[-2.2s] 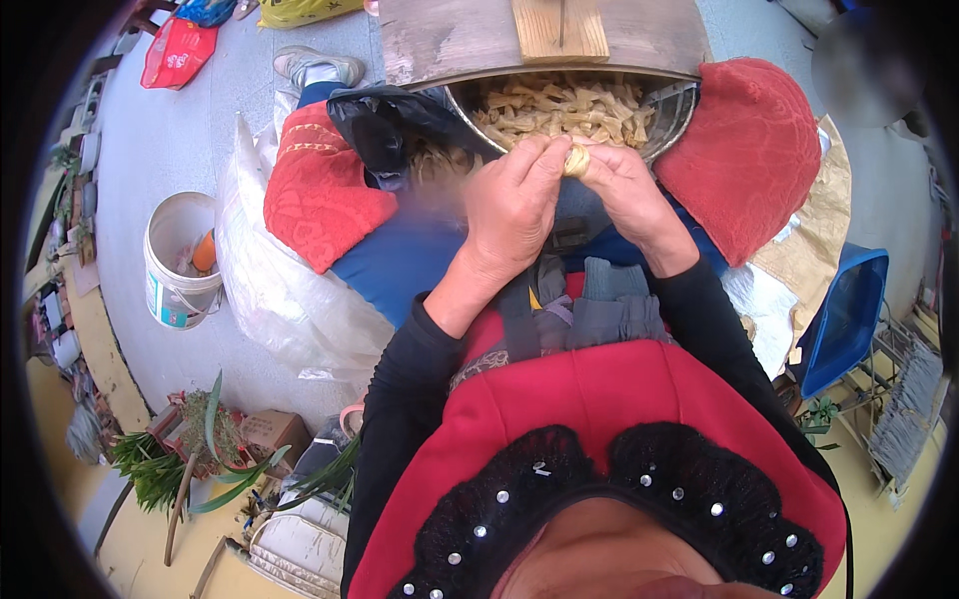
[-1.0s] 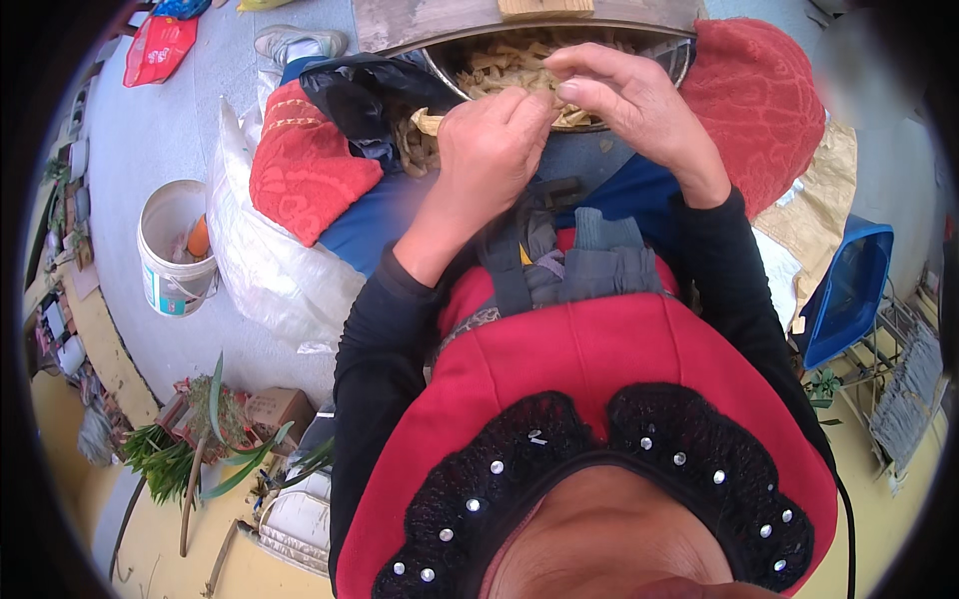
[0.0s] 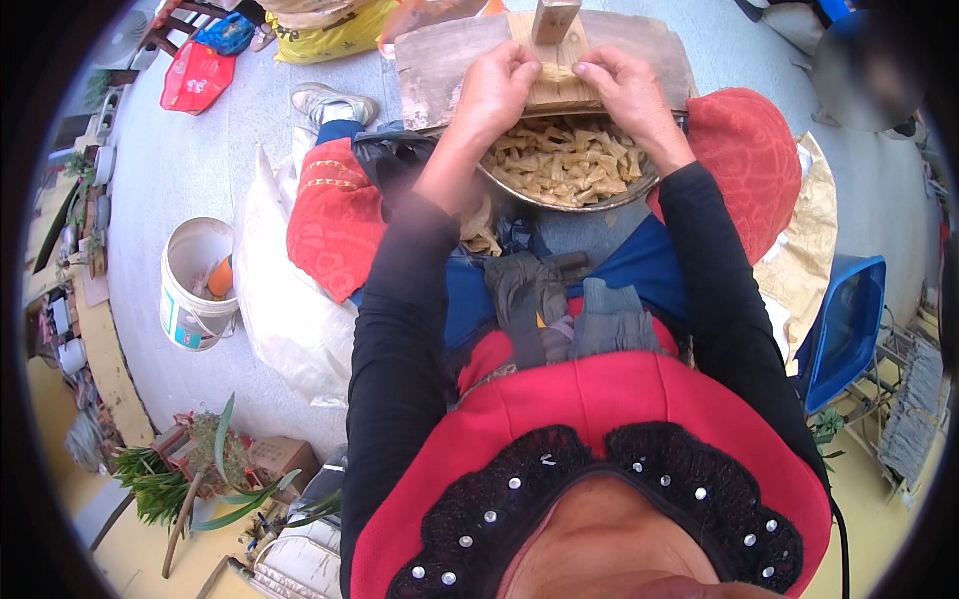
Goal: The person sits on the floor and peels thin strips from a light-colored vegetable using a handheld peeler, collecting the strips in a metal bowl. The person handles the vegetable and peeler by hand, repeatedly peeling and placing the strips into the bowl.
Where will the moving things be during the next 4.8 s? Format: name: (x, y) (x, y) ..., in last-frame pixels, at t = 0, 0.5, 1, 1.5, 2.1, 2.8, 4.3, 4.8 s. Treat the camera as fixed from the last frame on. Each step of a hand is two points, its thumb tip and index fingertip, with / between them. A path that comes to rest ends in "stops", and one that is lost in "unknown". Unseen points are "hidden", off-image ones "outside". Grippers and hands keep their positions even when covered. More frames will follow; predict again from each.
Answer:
pale yellow strip: (556, 72) (551, 109) (585, 157) (559, 170) (571, 191) (556, 200) (569, 215) (560, 215)
left hand: (535, 64)/(533, 66) (551, 107)/(553, 119) (543, 138)/(562, 154) (560, 194)/(559, 190) (569, 206)/(568, 175) (547, 186)/(560, 205) (537, 224)/(525, 226) (541, 233)/(528, 239)
right hand: (580, 65)/(582, 66) (557, 92)/(559, 83) (570, 162)/(538, 156) (570, 166)/(568, 160) (570, 191)/(545, 184) (568, 190)/(562, 186) (595, 227)/(604, 220) (585, 203)/(583, 199)

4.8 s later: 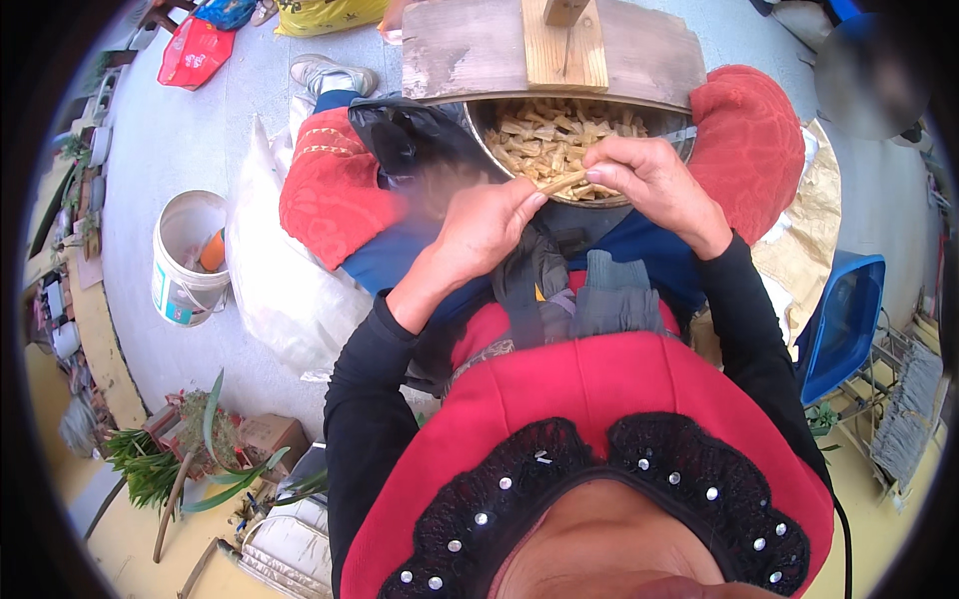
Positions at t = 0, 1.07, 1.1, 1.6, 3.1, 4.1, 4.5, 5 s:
pale yellow strip: (562, 183) (532, 185) (535, 184) (553, 160) (554, 166) (563, 135) (566, 70) (552, 59)
left hand: (543, 200)/(528, 207) (536, 179)/(530, 184) (536, 181)/(529, 184) (547, 164)/(554, 138) (556, 175)/(554, 175) (559, 137)/(558, 122) (544, 73)/(548, 64) (538, 52)/(535, 46)
right hand: (588, 171)/(586, 167) (536, 176)/(532, 162) (536, 176)/(532, 164) (561, 136)/(562, 137) (564, 154)/(553, 152) (577, 146)/(576, 137) (602, 75)/(599, 67) (600, 63)/(602, 58)

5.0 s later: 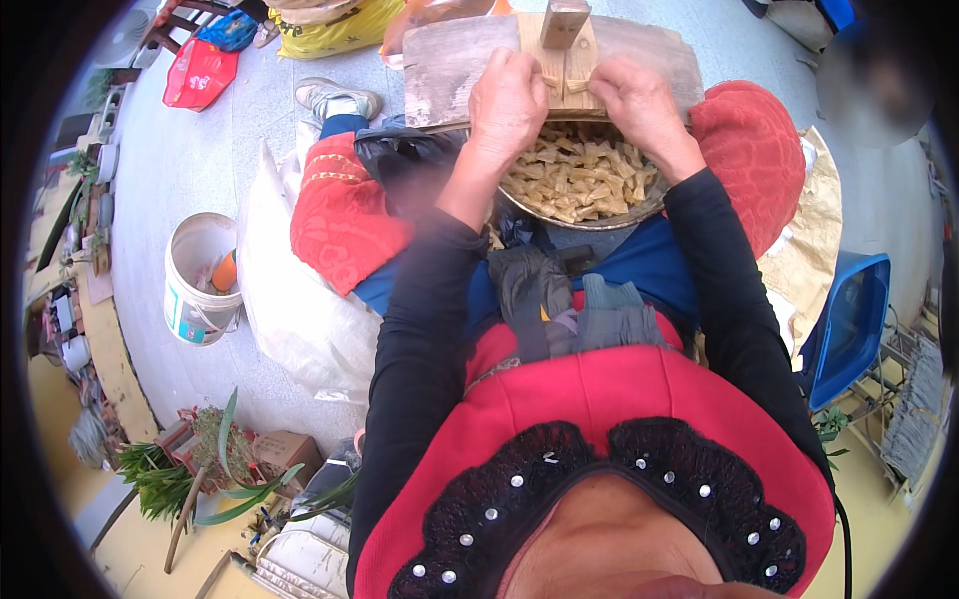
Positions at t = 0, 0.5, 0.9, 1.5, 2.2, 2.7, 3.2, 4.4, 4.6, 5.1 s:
pale yellow strip: (548, 82) (574, 120) (579, 106) (570, 87) (572, 97) (600, 102) hidden hidden hidden hidden
long pale yellow strip: hidden hidden hidden hidden hidden hidden hidden (697, 259) (648, 252) (543, 217)
left hand: (534, 76)/(531, 70) (564, 110)/(563, 106) (564, 102)/(565, 97) (550, 81)/(556, 81) (545, 80)/(542, 80) outside (444, 136)/(449, 144) (605, 388)/(603, 353) (493, 295)/(489, 286) (412, 235)/(399, 235)
right hand: (595, 84)/(598, 78) (595, 108)/(587, 99) (596, 103)/(589, 93) (590, 89)/(584, 74) (585, 85)/(587, 78) (623, 97)/(599, 82) (596, 160)/(591, 140) (721, 149)/(719, 139) (784, 144)/(781, 132) (660, 214)/(665, 213)

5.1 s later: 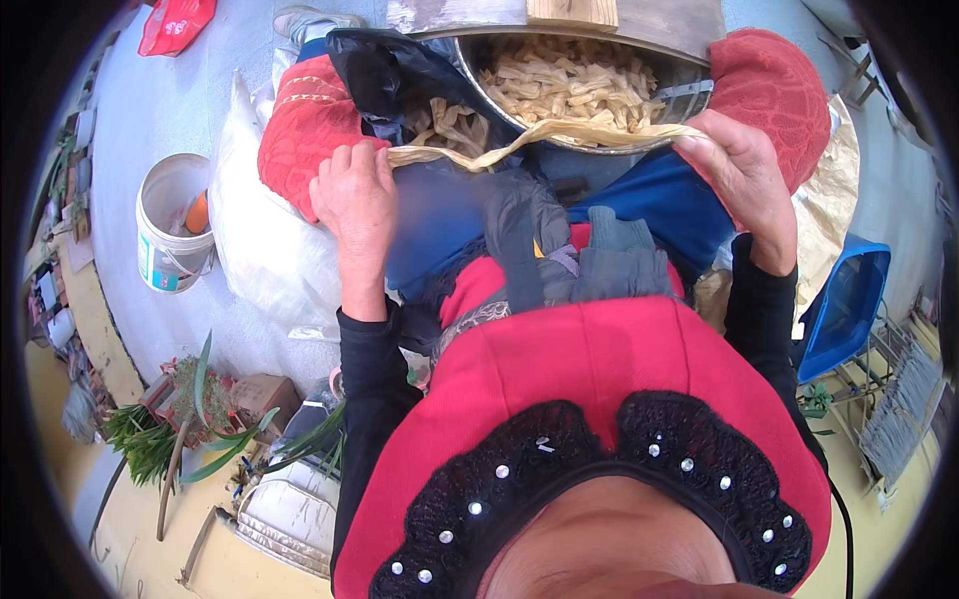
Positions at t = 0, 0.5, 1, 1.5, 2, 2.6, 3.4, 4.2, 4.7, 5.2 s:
long pale yellow strip: (539, 133) (614, 118) (563, 115) (593, 36) (585, 74) (581, 60) (570, 77) (574, 96) outside outside
left hand: (389, 152)/(374, 152) (618, 132)/(623, 164) (565, 29)/(549, 37) (604, 63)/(609, 45) (562, 88)/(566, 72) (583, 69)/(580, 53) (539, 92)/(548, 78) (560, 92)/(561, 115) outside outside
right hand: (675, 143)/(680, 143) (623, 93)/(634, 74) (564, 116)/(561, 124) (586, 32)/(569, 16) (578, 72)/(573, 75) (582, 69)/(571, 62) (598, 71)/(598, 58) (593, 96)/(587, 83) outside (611, 3)/outside

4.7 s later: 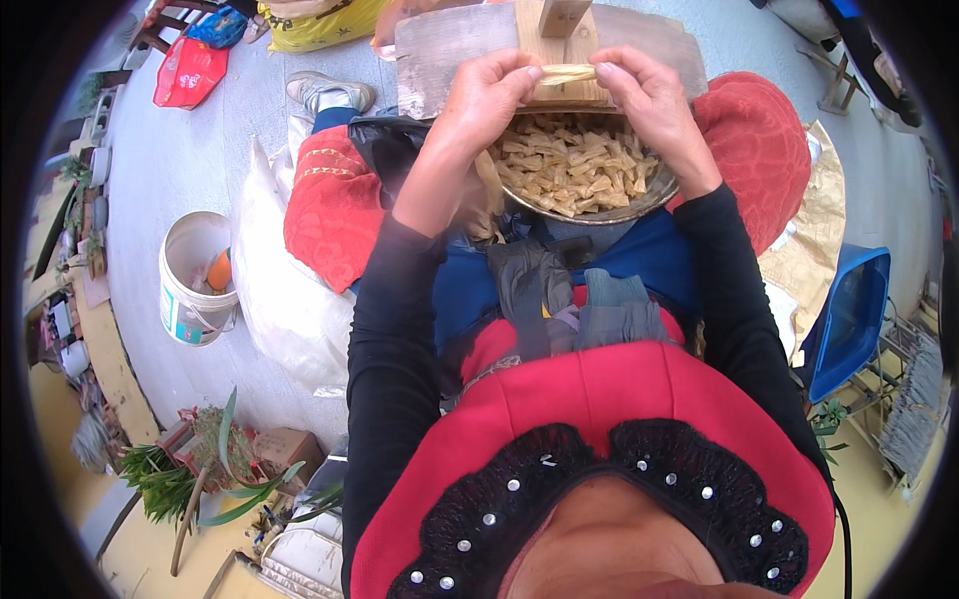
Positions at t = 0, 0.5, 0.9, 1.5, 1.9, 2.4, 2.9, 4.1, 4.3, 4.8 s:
long pale yellow strip: (565, 73) (526, 70) (571, 122) (593, 106) (589, 141) (578, 149) (572, 156) (568, 58) (562, 62) (580, 141)
left hand: (537, 73)/(544, 75) (516, 60)/(510, 67) (560, 102)/(560, 127) (607, 133)/(606, 109) (563, 156)/(570, 142) (588, 158)/(576, 135) (549, 181)/(551, 183) (544, 51)/(549, 53) (535, 48)/(532, 49) (566, 145)/(577, 166)
right hand: (599, 68)/(590, 67) (599, 74)/(596, 64) (564, 92)/(580, 103) (588, 103)/(575, 85) (582, 142)/(575, 139) (580, 151)/(564, 144) (614, 122)/(596, 111) (603, 58)/(595, 55) (595, 62)/(592, 58) (564, 93)/(577, 98)

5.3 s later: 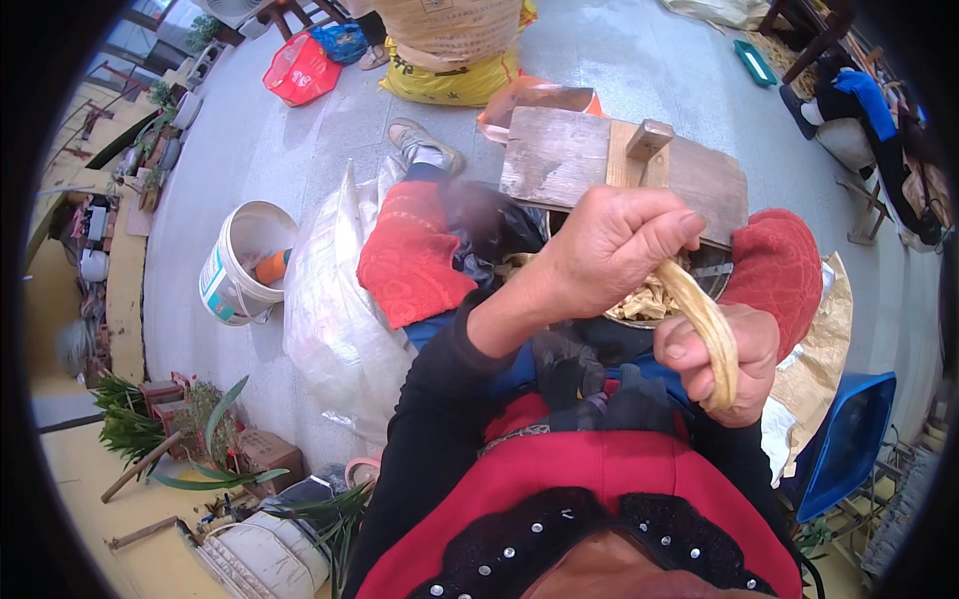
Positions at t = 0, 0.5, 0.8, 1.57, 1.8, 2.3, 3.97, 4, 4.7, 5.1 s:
long pale yellow strip: (707, 322) (672, 232) (649, 259) (639, 265) (636, 258) (627, 267) (633, 201) (628, 201) (690, 272) (654, 235)
left hand: (697, 231)/(692, 248) (672, 255)/(676, 247) (629, 269)/(634, 258) (642, 277)/(640, 256) (632, 247)/(637, 264) (607, 277)/(609, 268) (626, 195)/(621, 201) (631, 201)/(631, 214) (641, 241)/(656, 263) (652, 264)/(658, 258)
right hand: (689, 369)/(672, 350) (672, 233)/(667, 215) (643, 260)/(644, 262) (638, 269)/(627, 261) (644, 258)/(640, 247) (651, 261)/(647, 248) (652, 207)/(654, 197) (646, 208)/(648, 199) (666, 277)/(646, 256) (651, 236)/(645, 219)

